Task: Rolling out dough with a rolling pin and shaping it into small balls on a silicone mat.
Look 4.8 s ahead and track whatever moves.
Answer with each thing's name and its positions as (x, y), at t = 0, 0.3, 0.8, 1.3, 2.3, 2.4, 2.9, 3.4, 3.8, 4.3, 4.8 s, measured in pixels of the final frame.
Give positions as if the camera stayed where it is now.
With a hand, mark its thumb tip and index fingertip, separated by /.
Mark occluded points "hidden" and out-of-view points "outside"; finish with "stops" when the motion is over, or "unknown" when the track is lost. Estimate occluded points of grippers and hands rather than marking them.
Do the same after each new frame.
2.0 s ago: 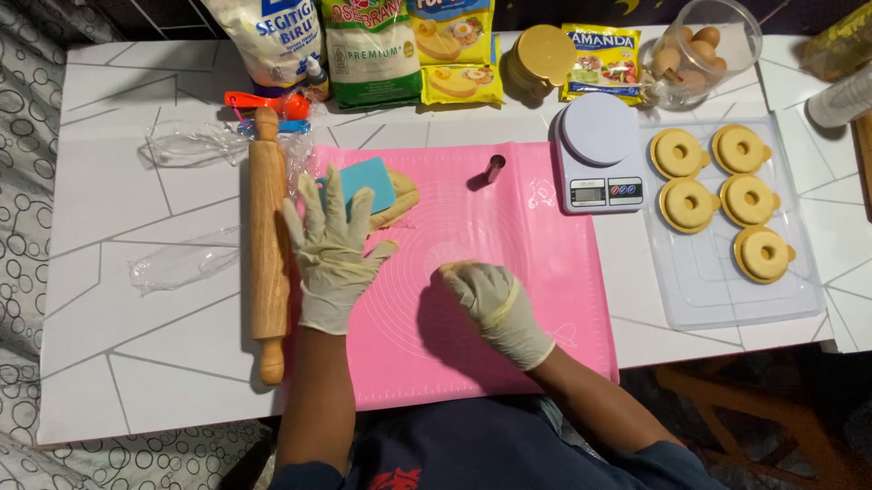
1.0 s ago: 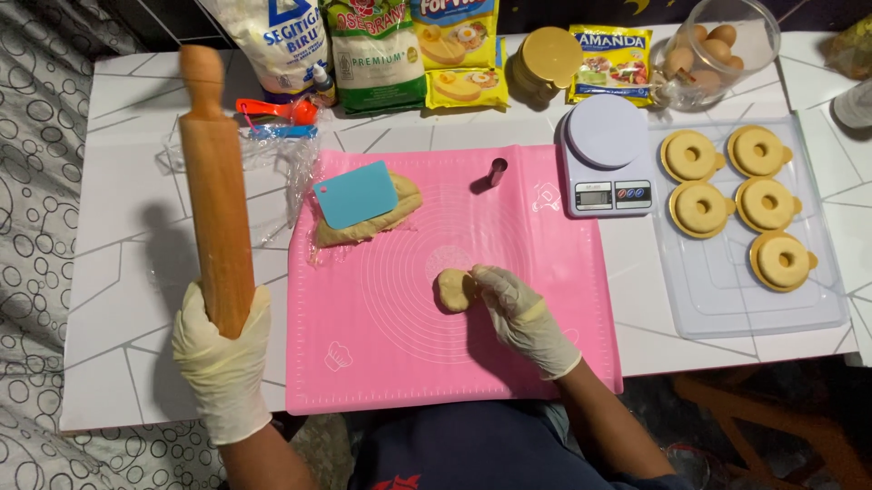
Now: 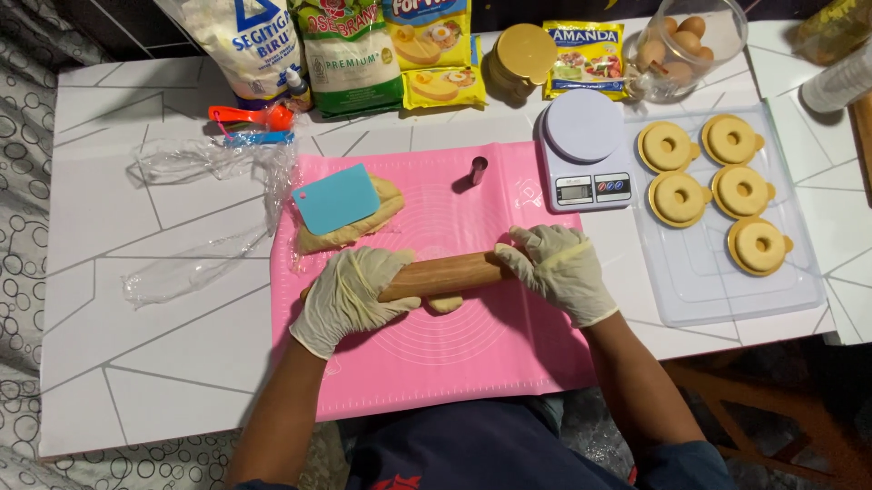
wooden rolling pin: (439, 276) (438, 279) (443, 301) (451, 322) (446, 322) (446, 314) (440, 288) (432, 272) (427, 266) (436, 279) (449, 317)
small piece of dough: (444, 299) (443, 301) (440, 287) (445, 300) (443, 305) (445, 310) (445, 309) (446, 306) (445, 303) (446, 304) (450, 318)
left hand: (421, 309)/(414, 261) (400, 280)/(383, 276) (403, 309)/(396, 274) (416, 341)/(405, 303) (418, 332)/(400, 276) (419, 311)/(395, 253) (394, 253)/(371, 203) (370, 208)/(348, 161) (365, 186)/(351, 145) (394, 234)/(364, 186) (414, 320)/(398, 268)
right hand: (498, 253)/(511, 228) (499, 262)/(506, 233) (509, 315)/(518, 272) (514, 331)/(526, 305) (515, 316)/(522, 290) (514, 299)/(518, 276) (495, 250)/(506, 206) (498, 205)/(513, 171) (495, 192)/(509, 157) (494, 241)/(515, 196) (508, 317)/(524, 269)

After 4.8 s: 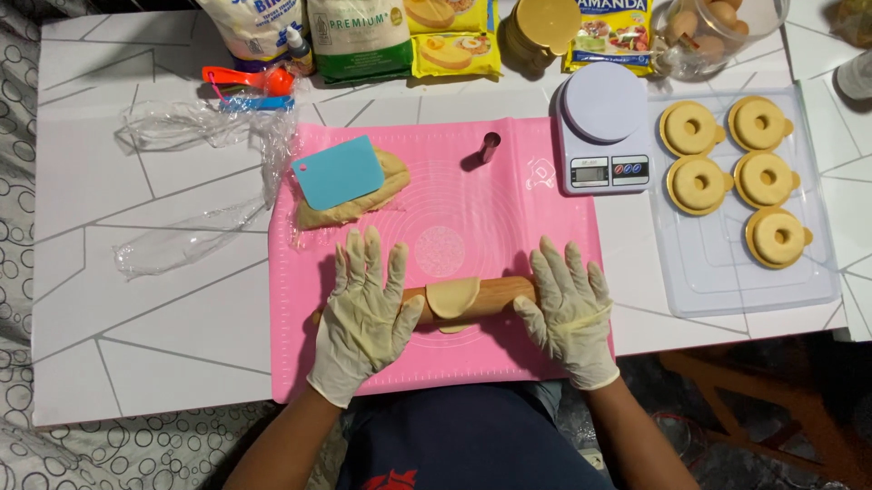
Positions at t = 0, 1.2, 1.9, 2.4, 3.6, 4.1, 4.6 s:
wooden rolling pin: (454, 299) (449, 286) (431, 240) (426, 232) (443, 215) (455, 292) (460, 331)
small piece of dough: (454, 299) (451, 301) (446, 283) stops
left hand: (417, 300)/(402, 246) (424, 277)/(398, 213) (382, 177)/(364, 117) (372, 140)/(375, 102) (413, 243)/(409, 201) (406, 296)/(413, 259) (425, 340)/(411, 290)
right hand: (514, 300)/(534, 251) (502, 269)/(518, 212) (492, 165)/(516, 123) (495, 186)/(484, 160) (476, 229)/(455, 182) (486, 314)/(473, 268) (507, 317)/(516, 269)

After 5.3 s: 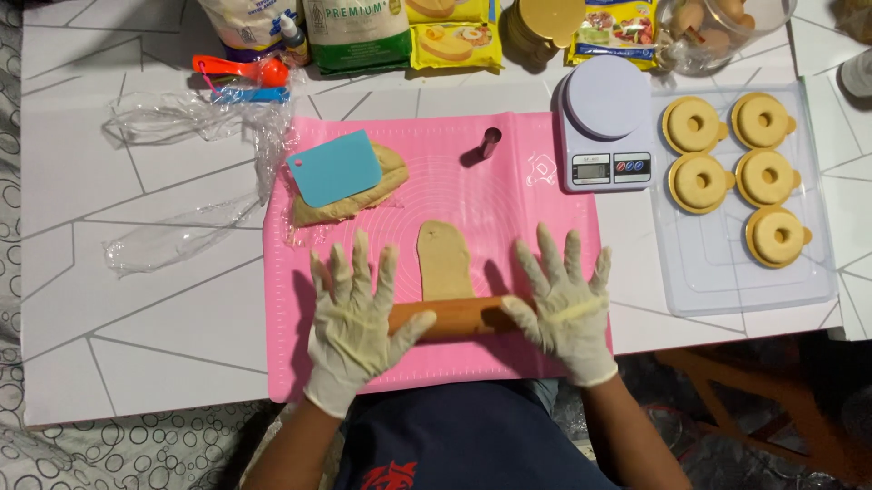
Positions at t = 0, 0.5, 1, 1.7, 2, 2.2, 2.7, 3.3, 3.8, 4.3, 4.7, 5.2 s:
wooden rolling pin: (454, 317) (453, 305) (455, 367) (447, 263) (447, 282) (444, 281) (446, 266) (443, 256) (444, 246) (439, 230) (435, 222) (439, 242)
left hand: (430, 318)/(393, 250) (424, 290)/(389, 230) (418, 395)/(399, 331) (399, 293)/(384, 250) (407, 314)/(395, 255) (414, 312)/(392, 241) (413, 276)/(380, 209) (409, 241)/(365, 175) (405, 220)/(353, 158) (385, 180)/(339, 125) (379, 158)/(330, 110) (395, 215)/(356, 162)
right hand: (503, 298)/(517, 241) (499, 263)/(520, 209) (511, 379)/(522, 332) (492, 272)/(499, 219) (501, 286)/(519, 229) (497, 295)/(524, 233) (497, 264)/(523, 203) (490, 235)/(516, 174) (491, 209)/(518, 156) (497, 168)/(529, 121) (492, 151)/(529, 103) (489, 205)/(526, 153)

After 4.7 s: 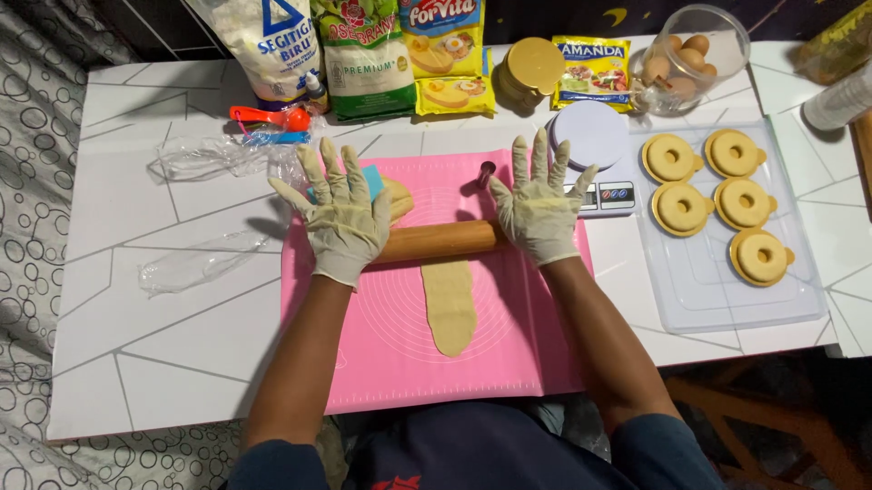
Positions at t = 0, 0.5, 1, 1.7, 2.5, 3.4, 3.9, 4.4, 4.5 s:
wooden rolling pin: (439, 242) (442, 259) (439, 240) (450, 274) (444, 236) (458, 313) (453, 291) stops
left hand: (389, 186)/(348, 145) (403, 234)/(369, 187) (391, 190)/(356, 143) (415, 280)/(392, 232) (412, 247)/(403, 209) (424, 337)/(412, 289) (418, 266)/(392, 210) (428, 285)/(395, 217) (421, 265)/(388, 206)
right hand: (488, 179)/(519, 139) (487, 226)/(519, 181) (494, 180)/(528, 140) (496, 279)/(511, 231) (488, 255)/(488, 207) (504, 331)/(497, 286) (477, 261)/(491, 211) (479, 272)/(498, 219) (477, 262)/(501, 209)

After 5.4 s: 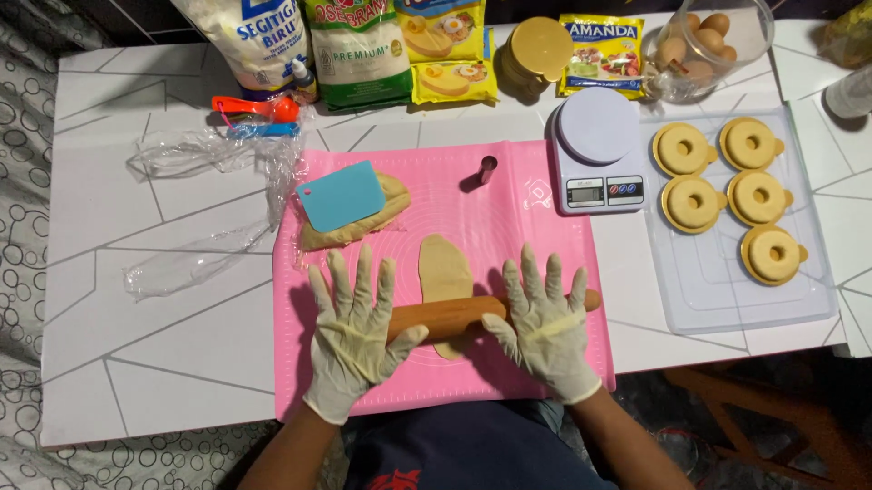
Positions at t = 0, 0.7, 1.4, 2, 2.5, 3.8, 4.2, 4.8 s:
wooden rolling pin: (458, 317) (463, 330) (460, 327) (456, 309) (453, 280) (455, 279) (462, 263) (460, 270)
left hand: (425, 333)/(390, 261) (434, 375)/(401, 299) (437, 371)/(410, 299) (428, 316)/(392, 249) (418, 258)/(383, 198) (428, 292)/(393, 229) (426, 248)/(385, 191) (430, 264)/(389, 205)
right hand: (485, 315)/(508, 259) (498, 350)/(516, 293) (492, 341)/(512, 285) (479, 304)/(494, 250) (475, 246)/(491, 192) (494, 274)/(519, 216) (485, 237)/(510, 178) (491, 255)/(514, 191)

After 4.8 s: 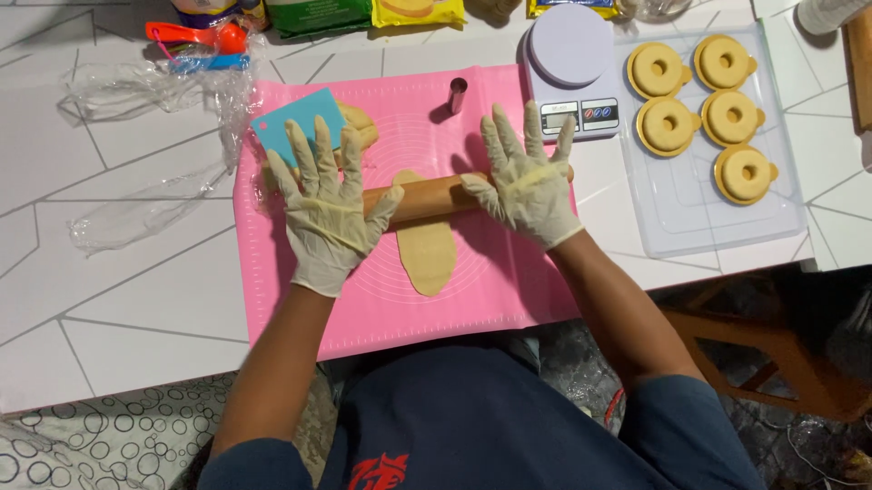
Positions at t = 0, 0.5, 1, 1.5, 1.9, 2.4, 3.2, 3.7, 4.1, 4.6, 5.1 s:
wooden rolling pin: (432, 197) (432, 190) (423, 177) (423, 182) (427, 209) (429, 227) (430, 234) (439, 240) (436, 241) (428, 231) (424, 222)
small piece of dough: (424, 235) (424, 233) (420, 229) (421, 225) (419, 217) stops
left hand: (400, 191)/(350, 127) (399, 180)/(339, 119) (381, 144)/(325, 80) (390, 161)/(341, 97) (402, 262)/(364, 184) (408, 251)/(371, 171) (404, 255)/(372, 184) (388, 259)/(371, 200) (392, 246)/(370, 186) (392, 214)/(344, 145) (384, 202)/(336, 129)
right hand: (463, 181)/(484, 113) (459, 164)/(478, 98) (458, 133)/(477, 73) (460, 159)/(484, 104) (495, 216)/(499, 162) (480, 223)/(486, 166) (496, 232)/(490, 182) (510, 246)/(502, 195) (497, 229)/(501, 180) (494, 193)/(498, 154) (480, 192)/(491, 145)

